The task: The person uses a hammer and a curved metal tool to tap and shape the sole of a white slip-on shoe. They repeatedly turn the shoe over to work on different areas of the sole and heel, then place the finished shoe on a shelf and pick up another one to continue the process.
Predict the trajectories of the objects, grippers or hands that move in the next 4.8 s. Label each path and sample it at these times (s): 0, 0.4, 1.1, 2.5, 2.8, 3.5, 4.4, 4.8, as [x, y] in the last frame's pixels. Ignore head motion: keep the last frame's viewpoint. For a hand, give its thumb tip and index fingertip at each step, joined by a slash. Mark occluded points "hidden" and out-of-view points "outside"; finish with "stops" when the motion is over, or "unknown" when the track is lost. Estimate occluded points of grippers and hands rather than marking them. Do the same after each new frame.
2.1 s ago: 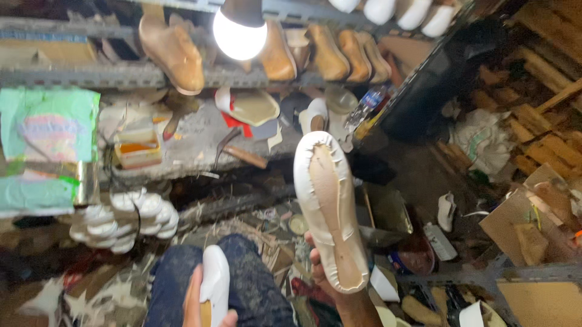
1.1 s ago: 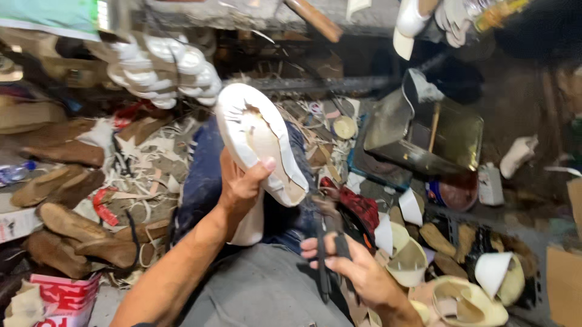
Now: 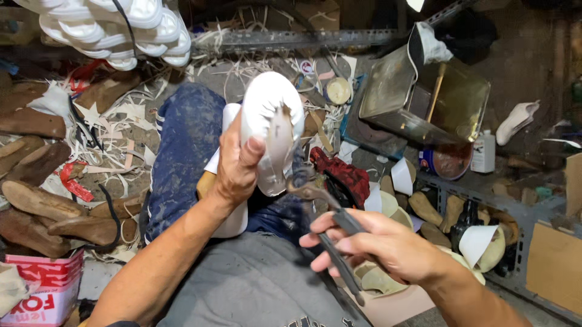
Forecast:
white slip-on shoe on a wooden last: [273, 132] [313, 154] [272, 139] [141, 199] hidden hidden [240, 140] [224, 160]
white slip-on shoe on a wooden last: [216, 174] [216, 174] [216, 174] [272, 173] [321, 171] outside hidden hidden
metal pincers with black handles: [329, 223] [371, 231] outside hidden outside outside hidden hidden
left hand: [257, 145]/[274, 107] [299, 189]/[321, 132] [281, 154]/[262, 120] [98, 188]/[108, 154] unknown
right hand: [339, 246]/[317, 235] [381, 263]/[352, 246] outside [227, 224]/[288, 169] [307, 200]/[311, 168] outside [321, 162]/[322, 157] [280, 215]/[278, 206]

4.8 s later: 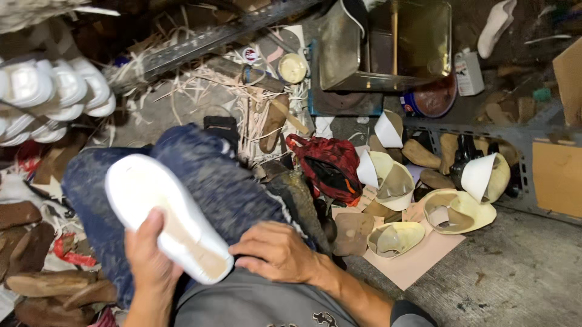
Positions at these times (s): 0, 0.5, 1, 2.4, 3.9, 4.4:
white slip-on shoe on a wooden last: [168, 218] [170, 221] [202, 189] [237, 180] [202, 203] [199, 206]
flat metal blade tool: hidden hidden hidden [348, 137] [245, 242] [256, 238]
left hand: [157, 216]/[158, 200] [154, 222]/[153, 201] [204, 191]/[194, 181] [230, 161]/[231, 163] [190, 187]/[205, 183] [184, 189]/[201, 186]
right hand: [238, 263]/[234, 253] [324, 195]/[321, 193] [309, 204]/[309, 210] [336, 140]/[351, 119] [256, 261]/[240, 244] [263, 255]/[252, 235]

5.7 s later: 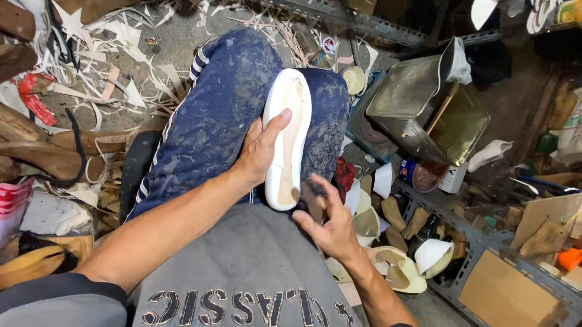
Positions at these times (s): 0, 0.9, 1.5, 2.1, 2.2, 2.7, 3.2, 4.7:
white slip-on shoe on a wooden last: [287, 138] [286, 137] [286, 138] [276, 142] [270, 138] [266, 139] [273, 140] [298, 81]
metal pincers with black handles: hidden hidden hidden hidden hidden outside outside [306, 222]
flat metal blade tool: [309, 198] [295, 187] [296, 185] [385, 149] [389, 148] hidden hidden hidden
left hand: [299, 114]/[296, 131] [302, 113]/[296, 127] [290, 112]/[287, 130] [278, 119]/[276, 133] [268, 117]/[273, 124] [260, 116]/[272, 124] [269, 119]/[274, 117] [309, 138]/[278, 69]
right hand: [301, 217]/[311, 187] [298, 200]/[293, 180] [301, 196]/[295, 177] [387, 158]/[391, 140] [388, 155]/[391, 140] [342, 160]/[349, 148] outside [321, 242]/[291, 232]

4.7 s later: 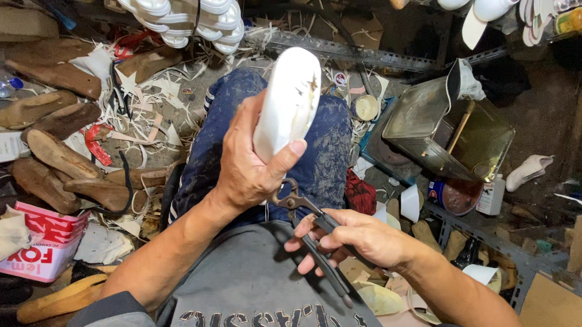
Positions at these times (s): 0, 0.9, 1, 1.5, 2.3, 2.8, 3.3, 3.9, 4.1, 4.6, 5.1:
white slip-on shoe on a wooden last: [288, 104] [258, 131] [263, 132] [296, 160] [300, 141] [303, 146] [305, 144] [302, 146] [302, 144] [286, 148] [278, 141]
metal pincers with black handles: [314, 232] [352, 166] [380, 101] outside hidden hidden hidden hidden hidden hidden outside
wooden-handled hammer with curved head: outside outside outside outside [382, 121] [367, 121] [334, 196] [377, 154] [377, 156] outside outside
left hand: [299, 148]/[273, 97] [256, 117]/[261, 97] [270, 130]/[264, 100] [291, 200]/[293, 145] [297, 162]/[289, 131] [297, 164]/[289, 136] [297, 152]/[286, 135] [297, 155]/[284, 136] [299, 154]/[286, 134] [252, 183]/[231, 133] [242, 176]/[228, 134]
right hand: [325, 247]/[299, 240] [359, 197]/[355, 196] [380, 136]/[382, 130] outside [361, 128]/[356, 131] [340, 129]/[340, 142] [324, 194]/[328, 186] [354, 150]/[358, 144] [351, 158]/[355, 152] [376, 5]/outside [344, 48]/[346, 42]

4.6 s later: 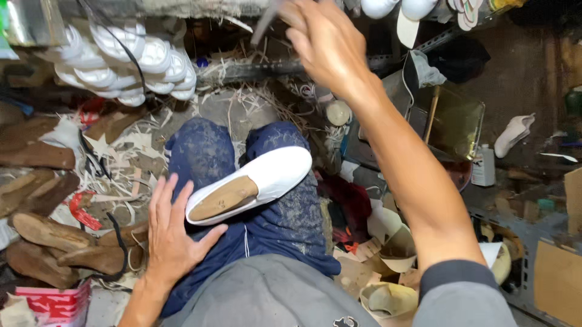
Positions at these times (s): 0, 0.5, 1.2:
white slip-on shoe on a wooden last: [249, 185] [243, 179] [240, 208]
wooden-handled hammer with curved head: [284, 14] outside outside
left hand: [225, 228]/[190, 187] [215, 222]/[191, 186] [200, 181]/[249, 166]
right hand: [297, 36]/[295, 12] [278, 82]/[279, 76] [298, 203]/[316, 180]

